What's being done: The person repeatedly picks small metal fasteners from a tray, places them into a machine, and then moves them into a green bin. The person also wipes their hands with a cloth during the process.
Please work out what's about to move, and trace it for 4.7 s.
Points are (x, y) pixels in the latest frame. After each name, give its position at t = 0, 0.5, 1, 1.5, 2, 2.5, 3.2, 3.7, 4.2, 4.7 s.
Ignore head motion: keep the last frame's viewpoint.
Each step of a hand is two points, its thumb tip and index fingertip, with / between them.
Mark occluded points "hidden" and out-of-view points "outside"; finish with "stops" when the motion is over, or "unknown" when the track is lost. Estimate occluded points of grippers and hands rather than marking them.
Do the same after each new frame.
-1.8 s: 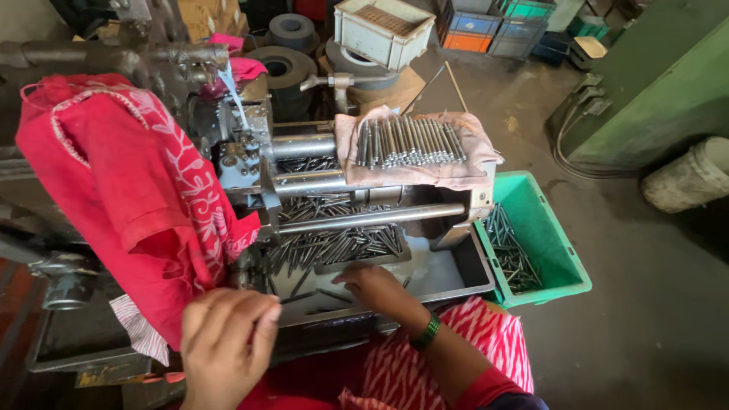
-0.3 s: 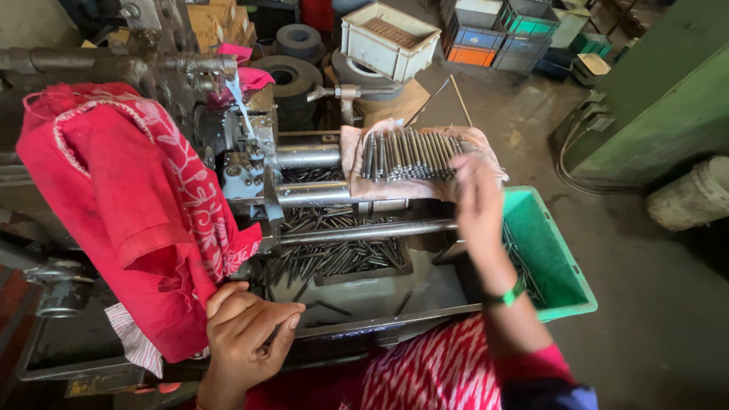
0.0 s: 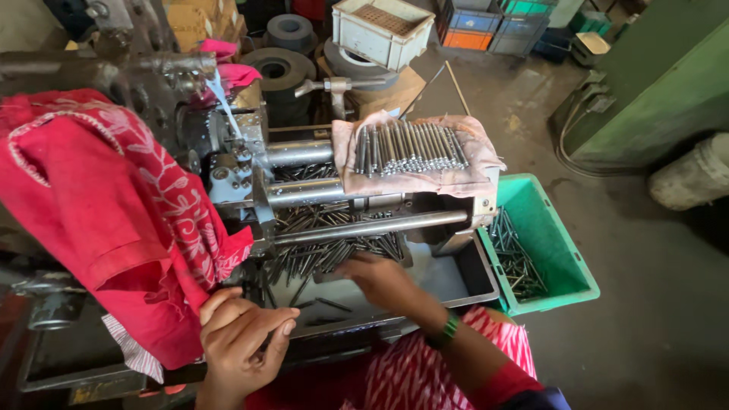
right hand: (353, 277)/(340, 273) (339, 301)/(334, 297) stops

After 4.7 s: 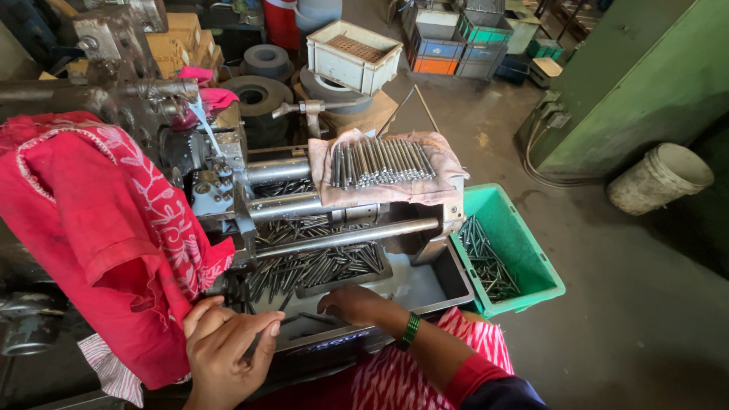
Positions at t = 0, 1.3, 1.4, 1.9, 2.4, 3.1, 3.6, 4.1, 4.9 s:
small steel rod: hidden hidden hidden hidden hidden hidden (252, 178) (238, 160) (232, 148)
left hand: (276, 320)/(277, 316) (278, 317)/(279, 314) (277, 317)/(280, 314) (278, 318)/(281, 314) (280, 320)/(280, 313) (266, 321)/(263, 318) (259, 326)/(259, 325) stops
right hand: (327, 314)/(319, 312) (326, 311)/(318, 308) (327, 311)/(318, 307) (326, 310)/(319, 307) (328, 306)/(322, 296) (268, 188)/(268, 186) (221, 149)/(229, 163) (222, 151)/(223, 152) (243, 140)/(254, 160)

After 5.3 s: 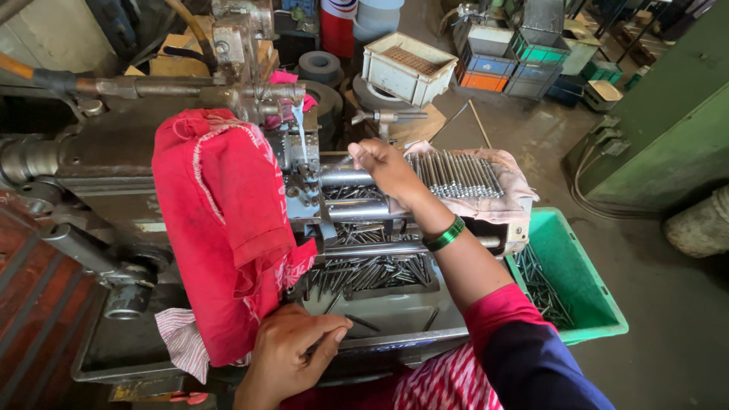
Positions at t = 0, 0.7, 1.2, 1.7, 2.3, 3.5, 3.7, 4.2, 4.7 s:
small steel rod: (339, 163) (316, 153) (306, 155) hidden hidden hidden hidden hidden hidden
left hand: (342, 331)/(342, 325) (310, 303)/(300, 320) (307, 302)/(313, 332) (321, 295)/(283, 302) (314, 299)/(301, 314) (353, 333)/(352, 317) (356, 334)/(353, 318) (353, 334)/(351, 317) (356, 334)/(356, 325)
right hand: (353, 148)/(359, 169) (343, 147)/(333, 143) (325, 154)/(326, 176) (340, 159)/(306, 149) (349, 162)/(313, 154) (349, 161)/(315, 158) (349, 161)/(315, 156) (350, 161)/(315, 158) (366, 217)/(353, 201)

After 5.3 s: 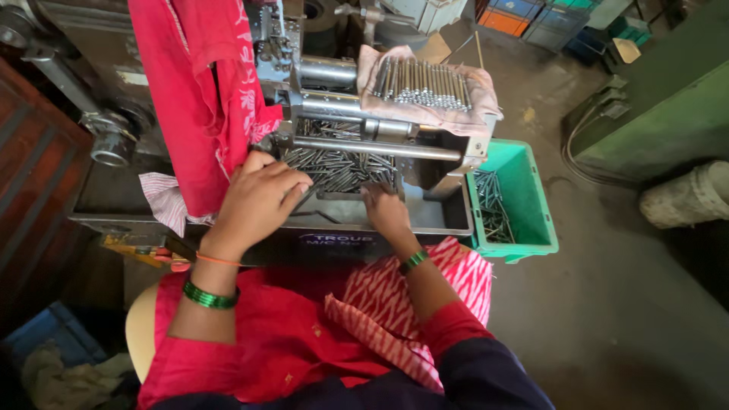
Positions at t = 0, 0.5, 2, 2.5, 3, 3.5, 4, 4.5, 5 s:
left hand: (305, 189)/(305, 186) (311, 198)/(315, 192) (313, 202)/(320, 192) (324, 198)/(326, 189) (316, 264)/(292, 247) (289, 261)/(285, 251) (308, 243)/(303, 238) (305, 247)/(302, 247) (286, 261)/(286, 260)
right hand: (363, 190)/(365, 186) (365, 196)/(371, 196) (374, 200)/(379, 205) (377, 199)/(382, 206) (376, 189)/(380, 192) stops

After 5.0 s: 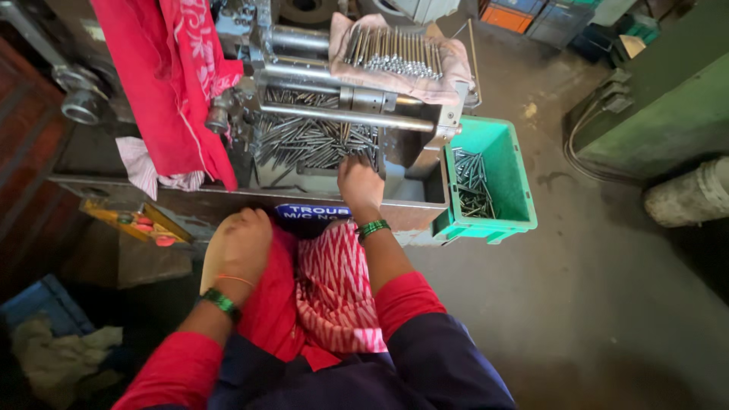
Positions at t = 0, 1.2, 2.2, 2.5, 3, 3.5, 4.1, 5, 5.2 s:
left hand: (249, 227)/(250, 226) (323, 305)/(334, 281) (348, 255)/(346, 236) (347, 270)/(348, 246) (318, 212)/(322, 209) (232, 169)/(235, 166) (249, 162)/(251, 149) (252, 111)/(252, 112) (253, 109)/(251, 111)
right hand: (344, 160)/(350, 164) (337, 163)/(333, 158) (342, 160)/(337, 155) (342, 164)/(340, 159) (341, 147)/(339, 141) outside outside outside (260, 1)/outside

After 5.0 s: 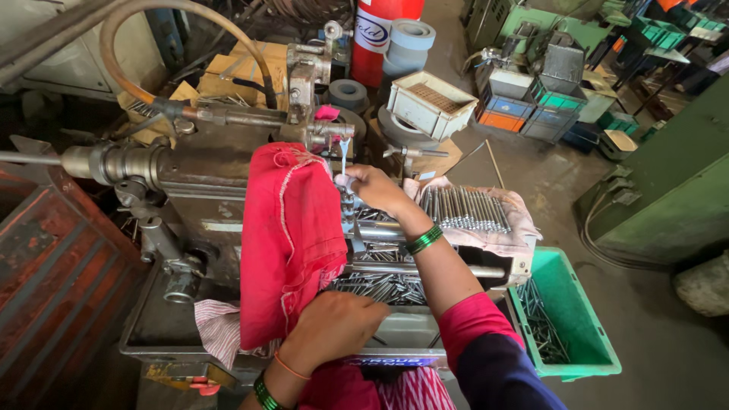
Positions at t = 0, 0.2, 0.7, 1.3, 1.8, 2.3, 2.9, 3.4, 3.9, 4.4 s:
left hand: (374, 322)/(372, 322) (375, 320)/(371, 321) (377, 318)/(373, 320) (377, 316)/(379, 316) (379, 315)/(379, 315) (381, 317)/(379, 318) (385, 317)/(384, 318) (390, 330)/(392, 327) outside (239, 364)/(218, 365)
right hand: (351, 184)/(341, 176) (352, 186)/(341, 179) (379, 175)/(378, 177) (372, 180)/(374, 189) (373, 176)/(365, 175) (371, 179)/(348, 175) (396, 190)/(374, 179) (437, 266)/(432, 246) (441, 228)/(450, 203) (491, 310)/(495, 296)

